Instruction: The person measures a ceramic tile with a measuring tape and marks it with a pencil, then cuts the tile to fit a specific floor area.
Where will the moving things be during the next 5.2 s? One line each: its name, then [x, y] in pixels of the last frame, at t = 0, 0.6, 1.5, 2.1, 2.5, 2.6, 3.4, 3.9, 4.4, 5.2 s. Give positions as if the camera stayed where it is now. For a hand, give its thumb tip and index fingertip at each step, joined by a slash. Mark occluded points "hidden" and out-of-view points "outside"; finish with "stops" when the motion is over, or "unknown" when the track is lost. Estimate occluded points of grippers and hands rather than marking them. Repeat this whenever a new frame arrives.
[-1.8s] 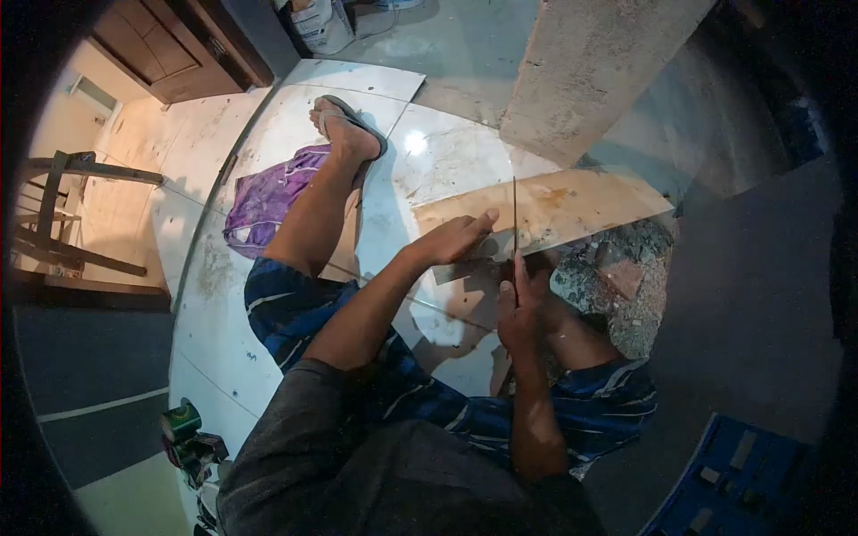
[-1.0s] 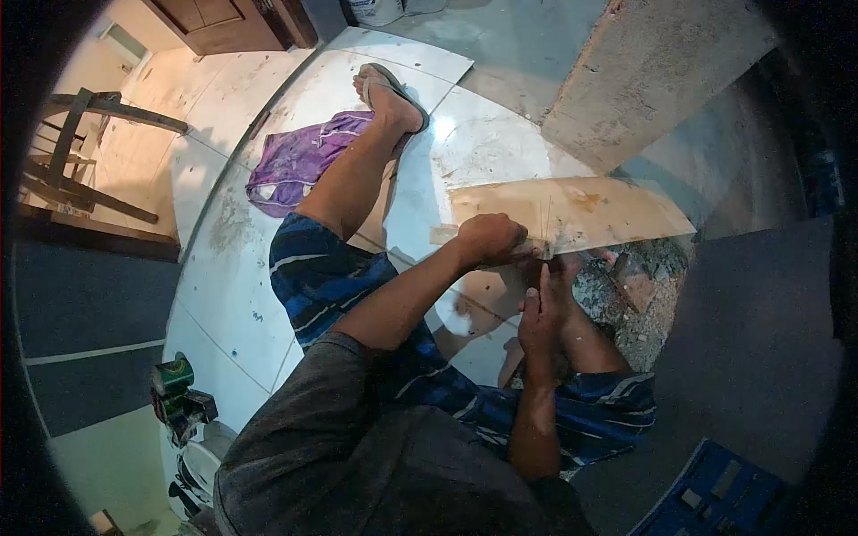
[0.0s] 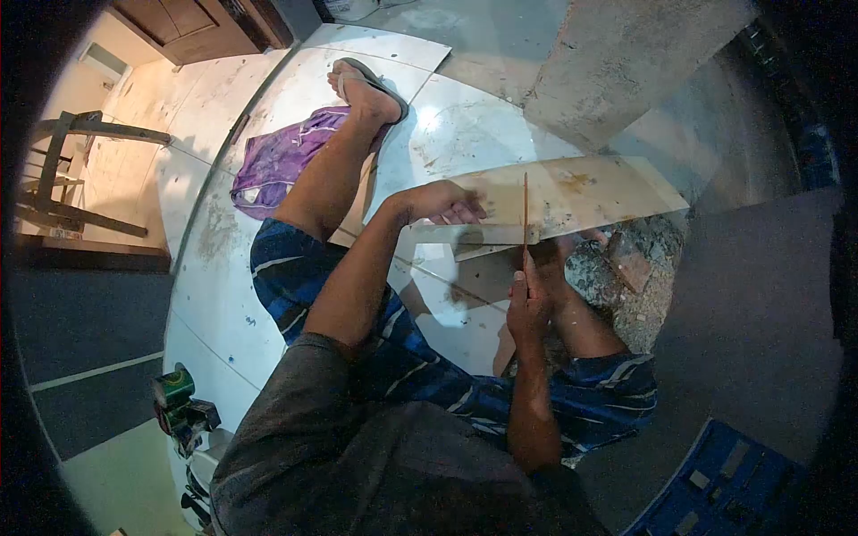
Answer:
orange hacksaw blade: [526, 233] [516, 232] [515, 233] [516, 227] [512, 229] [511, 230] [519, 236] [572, 234] [608, 233] hidden
long plywood board: [563, 197] [563, 197] [563, 197] [563, 197] [563, 197] [563, 197] [563, 197] [563, 197] [565, 191] [800, 273]
narrow pale wooden strip: [476, 234] [478, 235] [479, 235] [496, 238] [491, 246] [486, 251] [498, 248] [482, 213] [452, 194] [479, 212]
left hand: [479, 181]/[478, 217] [481, 168]/[483, 217] [490, 174]/[487, 218] [514, 232]/[496, 229] [515, 240]/[502, 243] [512, 244]/[503, 249] [516, 243]/[501, 246] [492, 202]/[483, 206] [463, 186]/[453, 195] [488, 199]/[481, 214]
right hand: [520, 273]/[523, 254] [512, 271]/[516, 255] [512, 271]/[518, 254] [514, 274]/[519, 255] [513, 285]/[519, 262] [509, 293]/[516, 270] [519, 296]/[530, 283] [530, 326]/[533, 329] [589, 216]/[587, 228] [812, 330]/[811, 329]

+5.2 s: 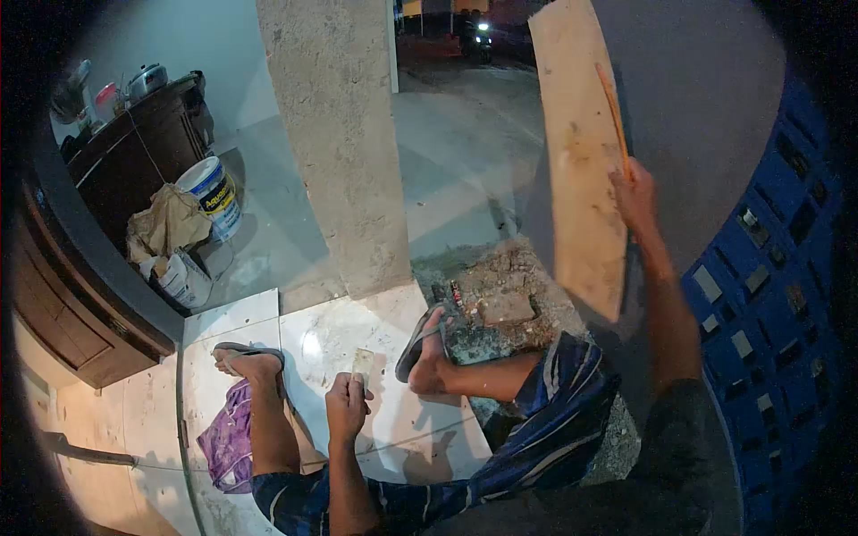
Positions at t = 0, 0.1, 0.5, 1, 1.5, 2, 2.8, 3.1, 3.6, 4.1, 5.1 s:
orange hacksaw blade: [621, 141] [634, 158] [625, 313] [625, 299] [447, 349] [419, 342] [418, 336] [413, 338] [413, 340] [419, 349] [413, 347]
long plywood board: [585, 158] [601, 151] [584, 327] [564, 341] stops
narrow pale wooden strip: [358, 386] [363, 388] [375, 400] [406, 365] [401, 360] [413, 360] [411, 360] stops
left hand: [355, 375]/[361, 385] [361, 377]/[366, 388] [376, 386]/[379, 399] [415, 355]/[404, 364] [414, 355]/[409, 356] [423, 358]/[417, 359] stops
right hand: [609, 174]/[611, 173] [632, 189]/[637, 191] [623, 317]/[626, 321] [621, 319]/[619, 317] [458, 366]/[453, 341] [435, 365]/[427, 340] [434, 362]/[427, 338] [430, 363]/[420, 340] [433, 365]/[422, 332] [437, 379]/[427, 351] [440, 379]/[428, 356]

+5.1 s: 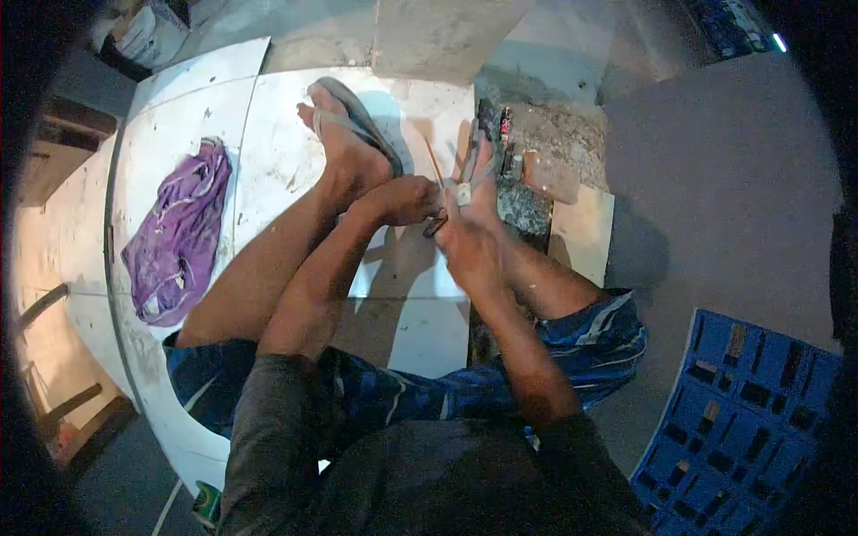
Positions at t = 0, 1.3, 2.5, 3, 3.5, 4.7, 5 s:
orange hacksaw blade: [441, 185] [450, 190] [470, 235] [449, 195] [468, 222] [498, 189] [551, 222]
narrow pale wooden strip: [418, 198] [426, 206] [428, 204] [432, 211] [435, 216] [471, 203] [509, 245]
left hand: [439, 210]/[429, 205] [448, 219]/[437, 216] [442, 215]/[432, 210] [446, 229]/[443, 219] [455, 228]/[442, 217] [510, 220]/[482, 213] [558, 261]/[524, 229]
right hand: [458, 247]/[457, 208] [462, 247]/[460, 206] [480, 278]/[482, 241] [462, 239]/[457, 210] [476, 275]/[473, 244] [518, 244]/[522, 221] [560, 283]/[564, 274]

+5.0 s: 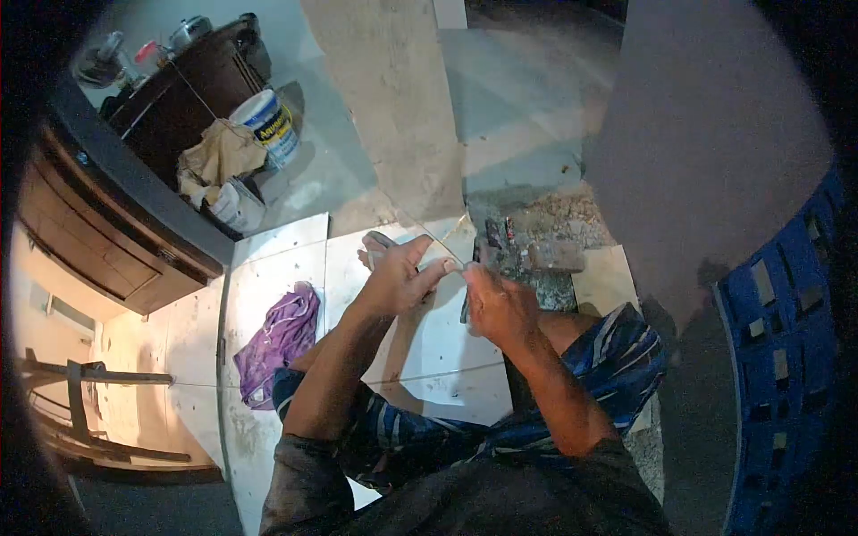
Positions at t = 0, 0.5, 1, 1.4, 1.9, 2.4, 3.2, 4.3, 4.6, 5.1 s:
orange hacksaw blade: [446, 252] [444, 249] [580, 250] [611, 196] [589, 184] [594, 194] [524, 242] [708, 272] [666, 261] [564, 240]
narrow pale wooden strip: [429, 268] [423, 257] [525, 227] [519, 201] [546, 234] [542, 242] [534, 258] [477, 211] [463, 224] [496, 224]
left hand: [450, 265]/[442, 263] [451, 269]/[428, 261] [556, 232]/[536, 221] [531, 204]/[521, 202] [561, 246]/[555, 244] [558, 252]/[549, 251] [549, 262]/[559, 245] [507, 203]/[504, 205] [486, 174]/[485, 173] [479, 175]/[485, 178]
right hand: [472, 281]/[473, 276] [476, 285]/[479, 282] [592, 292]/[591, 271] [611, 247]/[602, 256] [576, 226]/[569, 240] [577, 239]/[569, 248] [555, 264]/[568, 245] [661, 259]/[653, 264] [620, 261]/[621, 268] [526, 269]/[514, 272]

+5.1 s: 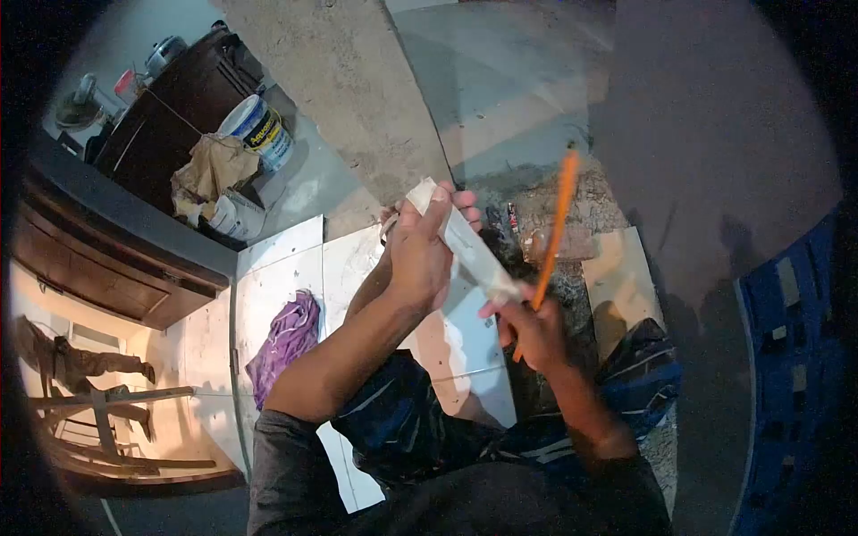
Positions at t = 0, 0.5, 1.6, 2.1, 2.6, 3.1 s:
orange hacksaw blade: [551, 255] [544, 302] [504, 333] stops
narrow pale wooden strip: [466, 244] [498, 329] stops
left hand: [439, 190]/[450, 190] [478, 335]/[473, 318] [478, 333]/[477, 329] [477, 332]/[476, 327] [476, 328]/[476, 327] [475, 323]/[474, 326]
right hand: [504, 294]/[493, 292] [525, 313]/[522, 319] [511, 377]/[513, 343] stops

